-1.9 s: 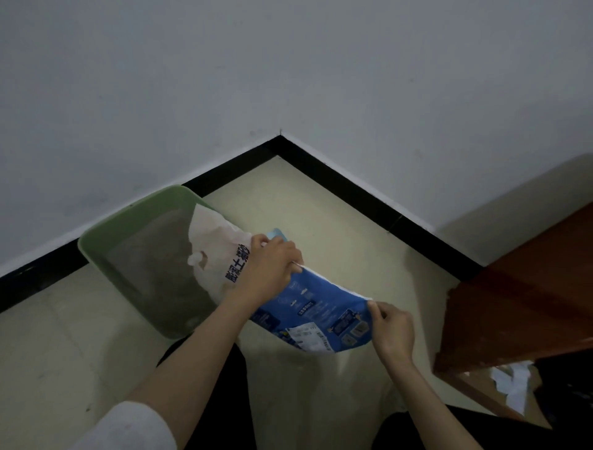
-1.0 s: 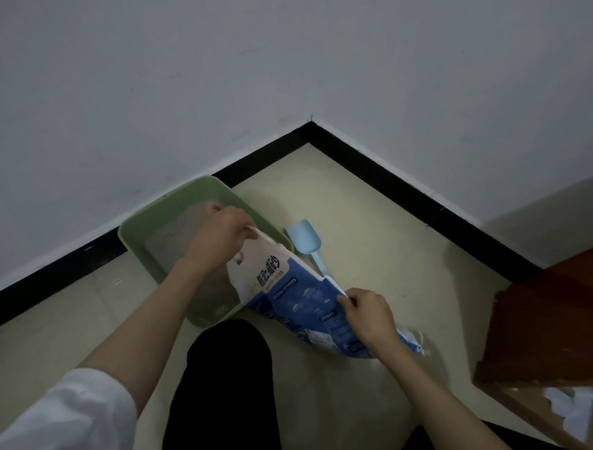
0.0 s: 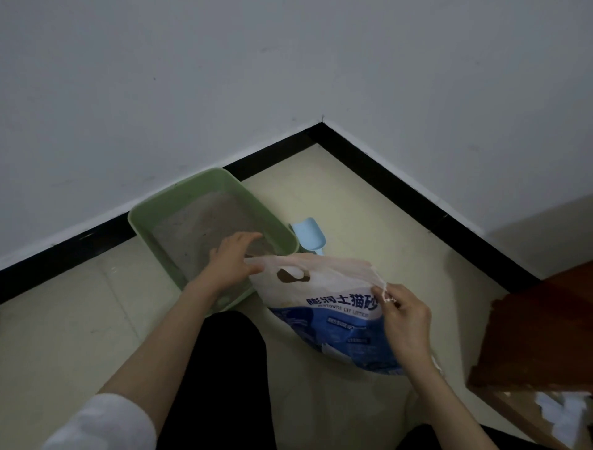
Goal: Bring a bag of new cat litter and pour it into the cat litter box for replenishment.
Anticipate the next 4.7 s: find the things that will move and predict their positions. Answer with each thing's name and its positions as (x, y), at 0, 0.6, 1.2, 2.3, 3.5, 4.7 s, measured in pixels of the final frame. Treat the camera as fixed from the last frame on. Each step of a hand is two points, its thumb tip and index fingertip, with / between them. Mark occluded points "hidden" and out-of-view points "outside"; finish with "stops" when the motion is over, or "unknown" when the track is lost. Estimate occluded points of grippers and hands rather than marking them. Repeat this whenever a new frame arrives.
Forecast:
blue and white cat litter bag: (338, 314) (383, 310) (410, 324) (407, 321) hidden hidden
left hand: (263, 265)/(261, 235) (339, 245)/(333, 245) (401, 256)/(397, 254) (452, 287)/(469, 290) unknown
right hand: (379, 291)/(371, 295) (452, 293)/(453, 292) (412, 282)/(420, 251) (466, 312)/(470, 330) unknown

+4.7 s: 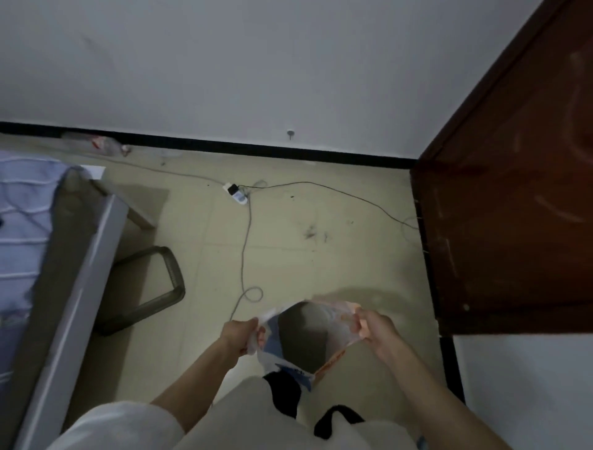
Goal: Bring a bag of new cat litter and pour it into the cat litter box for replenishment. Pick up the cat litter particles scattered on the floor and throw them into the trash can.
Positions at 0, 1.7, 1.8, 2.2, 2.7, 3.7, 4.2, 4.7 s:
blue and white cat litter bag: (306, 338) (194, 137) (193, 136) (196, 136) (196, 136) hidden hidden hidden
left hand: (258, 324)/(262, 337) (176, 125)/(179, 123) (178, 120)/(181, 119) (164, 111)/(157, 113) (153, 52)/(155, 55) (432, 136)/(464, 155) (536, 338)/(581, 388) outside

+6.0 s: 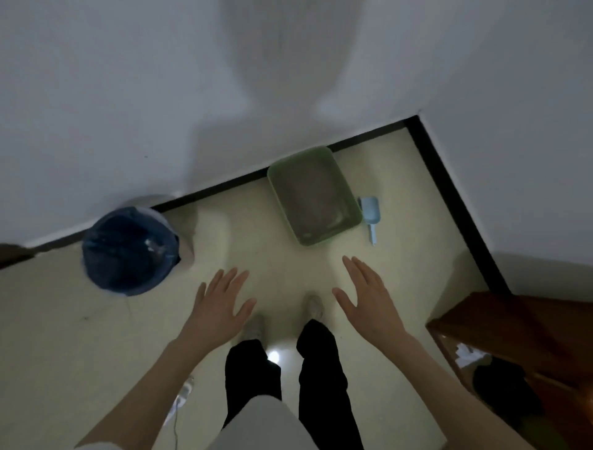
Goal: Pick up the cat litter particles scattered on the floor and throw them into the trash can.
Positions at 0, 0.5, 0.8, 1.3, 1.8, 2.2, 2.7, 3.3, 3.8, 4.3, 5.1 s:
left hand: (255, 297)/(245, 265) (257, 294)/(247, 281) (249, 291)/(245, 280) (250, 274)/(245, 269) (251, 267)/(250, 268) (255, 270)/(254, 269) (257, 272)/(256, 271) (264, 268)/(261, 266) (258, 266)/(256, 267) (264, 267)/(262, 268) (255, 252)/(253, 252)
right hand: (333, 286)/(344, 254) (304, 272)/(305, 259) (288, 272)/(287, 263) (282, 256)/(283, 252) (280, 255)/(283, 256) (287, 266)/(285, 265) (295, 255)/(295, 250) (287, 256)/(285, 258) (275, 248)/(273, 250) (269, 249)/(271, 245) (268, 247)/(265, 247)

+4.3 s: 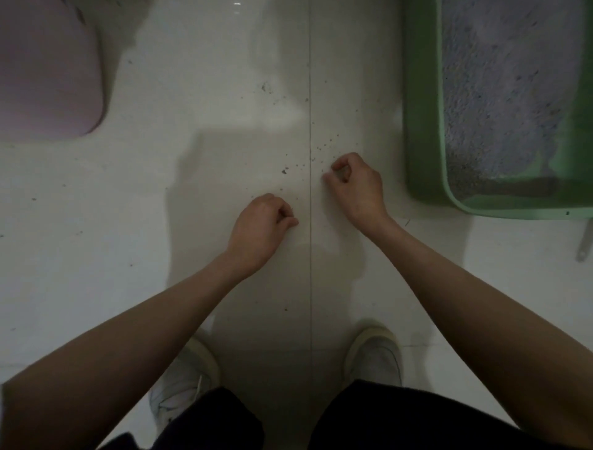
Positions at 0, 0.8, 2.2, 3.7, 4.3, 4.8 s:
left hand: (294, 215)/(288, 213) (287, 163)/(280, 162) (250, 130)/(256, 134) (240, 68)/(246, 74) (275, 105)/(266, 99) (270, 88)/(274, 97)
right hand: (328, 171)/(335, 164) (330, 163)/(323, 159) (296, 160)/(299, 161) (330, 87)/(329, 83) (353, 109)/(355, 109) (360, 110)/(361, 98)

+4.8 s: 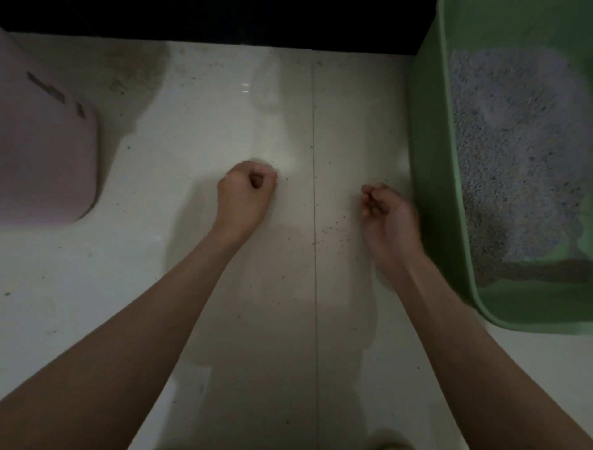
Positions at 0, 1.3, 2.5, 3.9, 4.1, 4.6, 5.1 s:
left hand: (272, 172)/(276, 181) (267, 188)/(273, 179) (305, 215)/(309, 213) (328, 223)/(325, 218) (326, 220)/(324, 220) (339, 237)/(336, 232) (335, 220)/(336, 224)
right hand: (368, 193)/(369, 185) (331, 154)/(331, 153) (352, 203)/(350, 195) (337, 221)/(338, 219) (339, 216)/(338, 218) (351, 241)/(351, 236) (365, 235)/(362, 238)

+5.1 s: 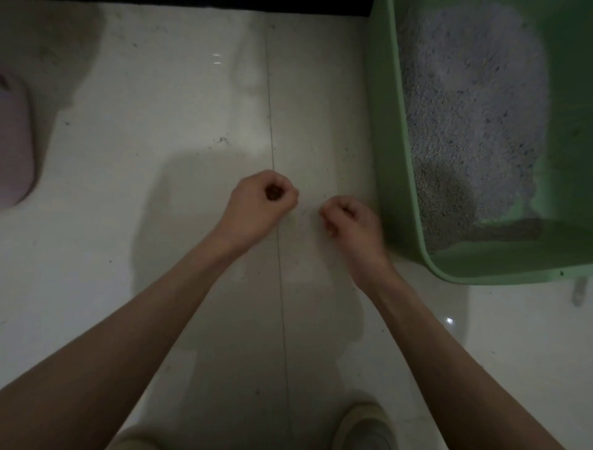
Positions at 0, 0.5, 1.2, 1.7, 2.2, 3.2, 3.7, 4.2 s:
left hand: (293, 192)/(294, 195) (235, 195)/(252, 198) (254, 205)/(254, 209) (240, 214)/(236, 207) (248, 203)/(245, 207) (234, 242)/(236, 245) (158, 285)/(168, 294) (204, 286)/(198, 285)
right hand: (325, 206)/(321, 208) (322, 194)/(325, 195) (333, 234)/(325, 235) (316, 226)/(316, 231) (317, 215)/(309, 217) (285, 263)/(279, 267) (258, 260)/(263, 258) (268, 280)/(267, 280)

